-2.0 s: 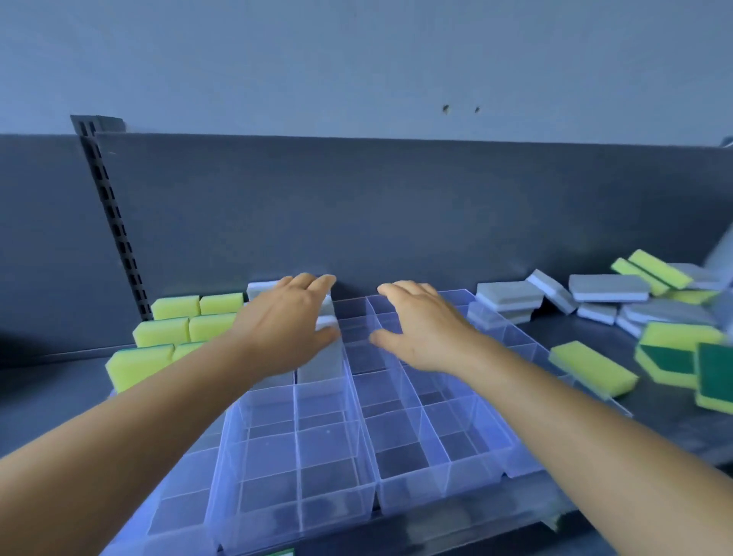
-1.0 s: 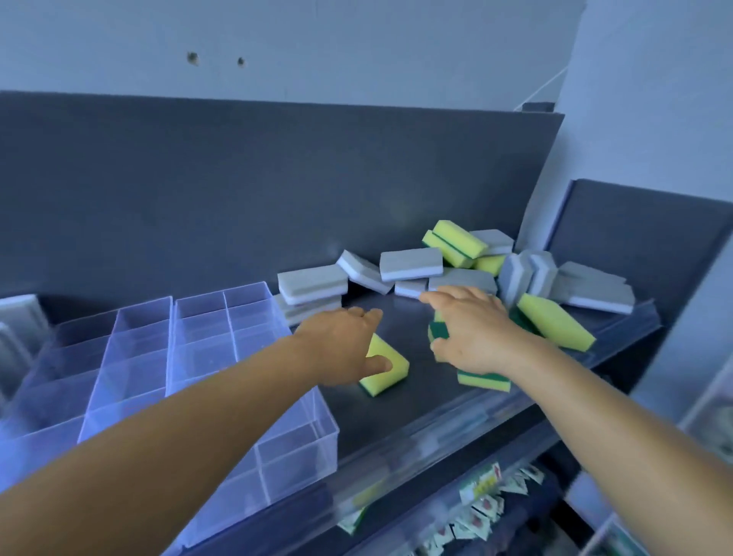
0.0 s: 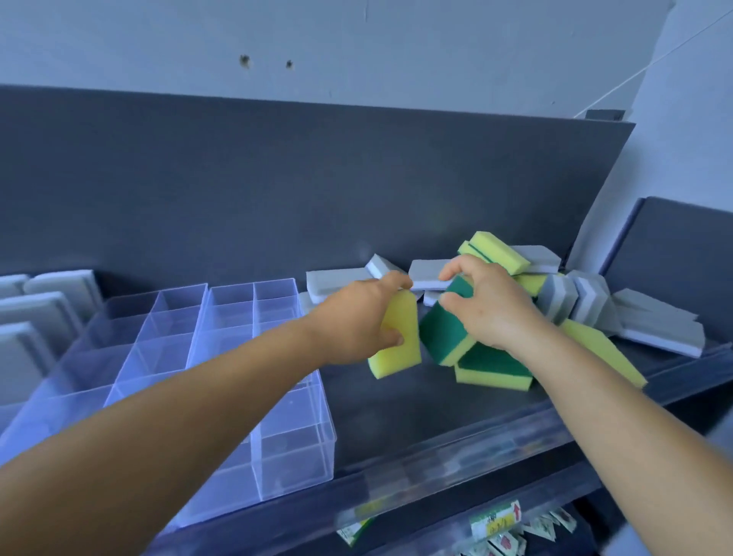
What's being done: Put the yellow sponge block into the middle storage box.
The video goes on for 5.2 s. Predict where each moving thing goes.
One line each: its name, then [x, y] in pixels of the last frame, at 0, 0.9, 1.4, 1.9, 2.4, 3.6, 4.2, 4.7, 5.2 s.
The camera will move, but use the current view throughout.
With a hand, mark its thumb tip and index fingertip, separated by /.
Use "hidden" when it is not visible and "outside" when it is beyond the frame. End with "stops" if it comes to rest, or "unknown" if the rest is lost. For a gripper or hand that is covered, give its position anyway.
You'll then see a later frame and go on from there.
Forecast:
yellow sponge with green pad: [397, 336] outside outside outside outside hidden hidden hidden hidden
yellow sponge with green pad: [447, 323] outside outside outside outside hidden hidden hidden hidden
yellow sponge with green pad: [555, 363] [555, 363] [555, 363] [555, 363] [555, 363] [555, 363] [555, 363] [548, 373] [475, 322]
yellow sponge with green pad: [605, 352] [605, 352] [605, 352] [605, 352] [605, 352] [605, 352] [573, 345] [559, 345] [502, 301]
left hand: [403, 333]/[408, 278] outside outside outside outside [310, 391]/[319, 326] [537, 381]/[542, 328] [550, 390]/[536, 350] [471, 333]/[480, 296]
right hand: [444, 288]/[440, 277] outside outside outside outside [333, 388]/[361, 330] [556, 360]/[577, 315] [553, 360]/[573, 347] [489, 316]/[517, 254]

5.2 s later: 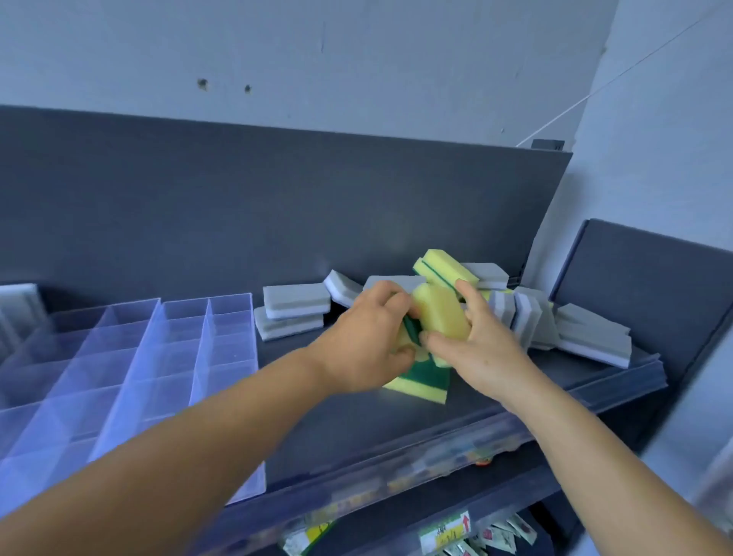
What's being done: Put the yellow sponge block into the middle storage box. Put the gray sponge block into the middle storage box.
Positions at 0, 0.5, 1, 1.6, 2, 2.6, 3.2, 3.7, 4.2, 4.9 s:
yellow sponge with green pad: [410, 336] [80, 379] outside outside outside outside stops
yellow sponge with green pad: [441, 315] [96, 355] outside outside outside outside stops
gray sponge block: [297, 299] [297, 299] [297, 299] [297, 299] [297, 299] [297, 299] [297, 299] [297, 299] [309, 296] [305, 280]
left hand: [408, 346]/[418, 311] [84, 390]/[105, 341] outside outside outside outside [157, 384]/[172, 324] [291, 322]/[287, 282] [294, 305]/[286, 286] [288, 300]/[286, 259]
right hand: [422, 330]/[452, 272] [133, 337]/[186, 264] outside outside outside outside [188, 381]/[223, 311] [326, 331]/[335, 288] [341, 296]/[324, 264] [339, 286]/[337, 244]

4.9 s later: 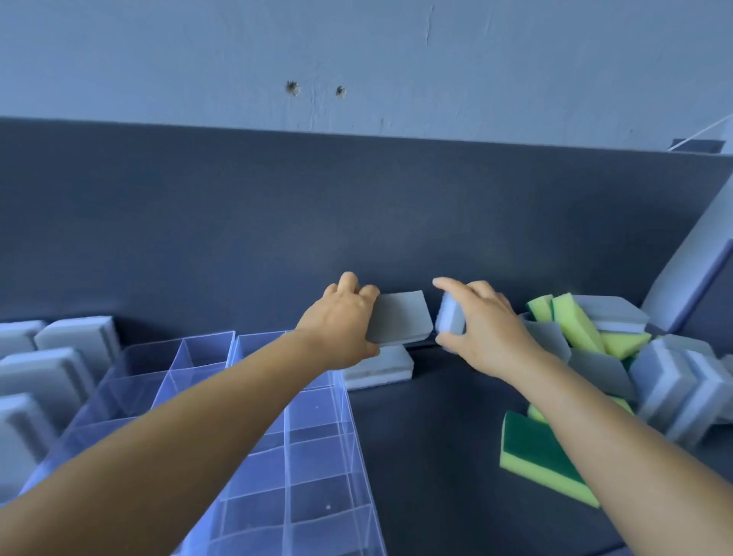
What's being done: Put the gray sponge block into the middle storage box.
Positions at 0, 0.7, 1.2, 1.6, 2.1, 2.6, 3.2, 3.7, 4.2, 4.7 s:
gray sponge block: [397, 318] [266, 352] outside outside outside outside stops
gray sponge block: [451, 315] [354, 322] [58, 428] outside outside outside stops
gray sponge block: [379, 367] [379, 367] [379, 367] [379, 367] [379, 367] [379, 367] [379, 367] [379, 367] [399, 372] [407, 350]
gray sponge block: [547, 339] [547, 339] [547, 339] [547, 339] [547, 339] [547, 339] [547, 339] [547, 339] [547, 339] [440, 399]
left hand: [379, 344]/[376, 292] [240, 344]/[249, 288] outside outside outside outside [294, 415]/[298, 348] [406, 374]/[397, 335] [406, 385]/[392, 345] [425, 371]/[409, 297]
right hand: [441, 329]/[437, 277] [343, 336]/[340, 304] [21, 408]/[24, 353] outside outside outside [350, 429]/[374, 352] [483, 366]/[474, 321] [468, 378]/[461, 321] [445, 399]/[459, 362]

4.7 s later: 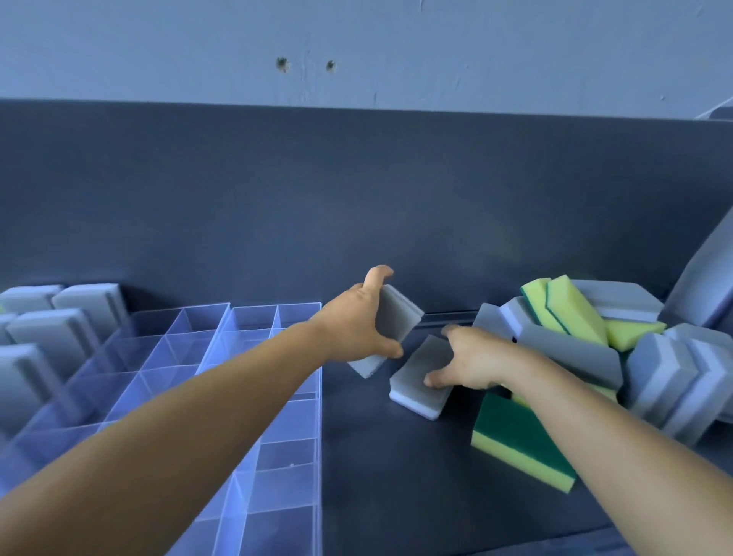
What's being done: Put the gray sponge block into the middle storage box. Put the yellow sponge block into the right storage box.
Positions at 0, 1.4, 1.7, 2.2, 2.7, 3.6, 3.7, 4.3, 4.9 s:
gray sponge block: [387, 327] outside outside outside outside hidden hidden hidden hidden
gray sponge block: [421, 377] outside outside outside outside stops
yellow sponge with green pad: [601, 392] [601, 392] [601, 392] [601, 392] [601, 392] [601, 392] [601, 392] [551, 401] [536, 391]
left hand: [402, 348]/[392, 274] outside outside outside outside [396, 471]/[399, 376] [456, 469]/[452, 376] [523, 437]/[498, 423] [494, 459]/[478, 398]
right hand: [423, 377]/[445, 342] outside outside outside outside [441, 454]/[452, 379] [502, 441]/[500, 376] [568, 415]/[572, 369] [576, 410]/[550, 368]

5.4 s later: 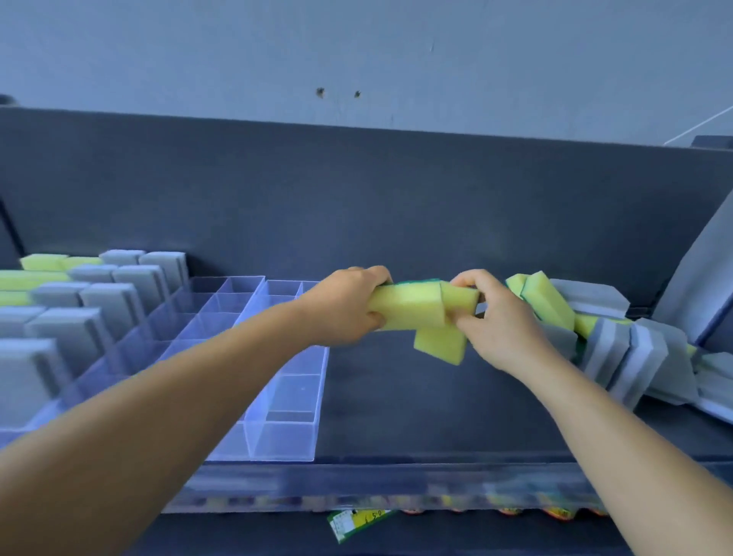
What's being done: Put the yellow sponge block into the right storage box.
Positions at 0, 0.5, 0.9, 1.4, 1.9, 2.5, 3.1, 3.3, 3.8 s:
yellow sponge with green pad: [407, 305] [241, 255] [193, 255] [201, 278] [203, 269] stops
yellow sponge with green pad: [447, 327] [320, 273] [260, 256] [251, 287] [245, 276] stops
yellow sponge with green pad: [547, 300] [547, 300] [547, 300] [547, 300] [547, 300] [547, 300] [539, 289] [538, 295] [533, 296]
left hand: [382, 314]/[388, 291] [216, 258]/[220, 235] [184, 242]/[197, 231] [198, 267]/[208, 249] [217, 267]/[220, 255] [369, 279]/[370, 255] [504, 292]/[510, 263] [512, 282]/[521, 261] [518, 276]/[510, 277]
right hand: [452, 306]/[448, 290] [309, 253]/[306, 230] [252, 242]/[249, 223] [248, 263]/[245, 256] [243, 267]/[250, 245] [382, 283]/[401, 249] [530, 296]/[546, 255] [538, 305]/[553, 261] [532, 300]/[535, 277]

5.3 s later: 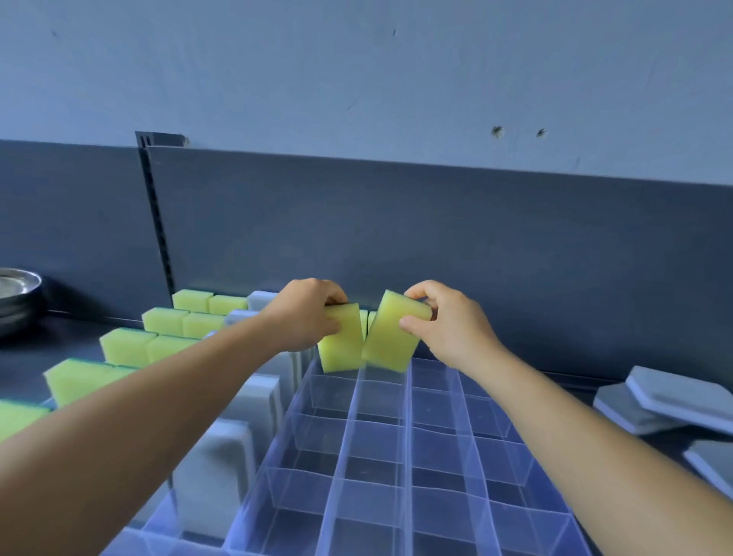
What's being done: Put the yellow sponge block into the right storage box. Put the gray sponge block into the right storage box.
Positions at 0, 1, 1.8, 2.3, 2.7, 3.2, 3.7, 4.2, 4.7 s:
yellow sponge with green pad: [340, 338] [343, 360] [349, 356] stops
yellow sponge with green pad: [395, 331] [384, 361] [390, 361] stops
gray sponge block: [630, 410] [630, 410] [630, 410] [630, 426] [605, 378] [531, 311] [435, 335] [434, 313] [433, 335]
gray sponge block: [681, 397] [681, 397] [681, 397] [635, 390] [638, 360] [588, 316] [494, 326] [492, 313] [476, 330]
left hand: [335, 319]/[346, 303] [349, 352]/[354, 314] [615, 392]/[591, 350] [652, 414]/[616, 384] [620, 392]/[586, 368] [567, 355]/[524, 289] [453, 343]/[448, 286] [433, 302]/[435, 276] [429, 320]/[432, 301]
right hand: [402, 316]/[403, 301] [384, 350]/[397, 309] [636, 386]/[638, 337] [705, 406]/[678, 352] [695, 393]/[684, 333] [592, 326]/[656, 262] [493, 306]/[524, 283] [509, 299]/[505, 274] [494, 313]/[488, 295]

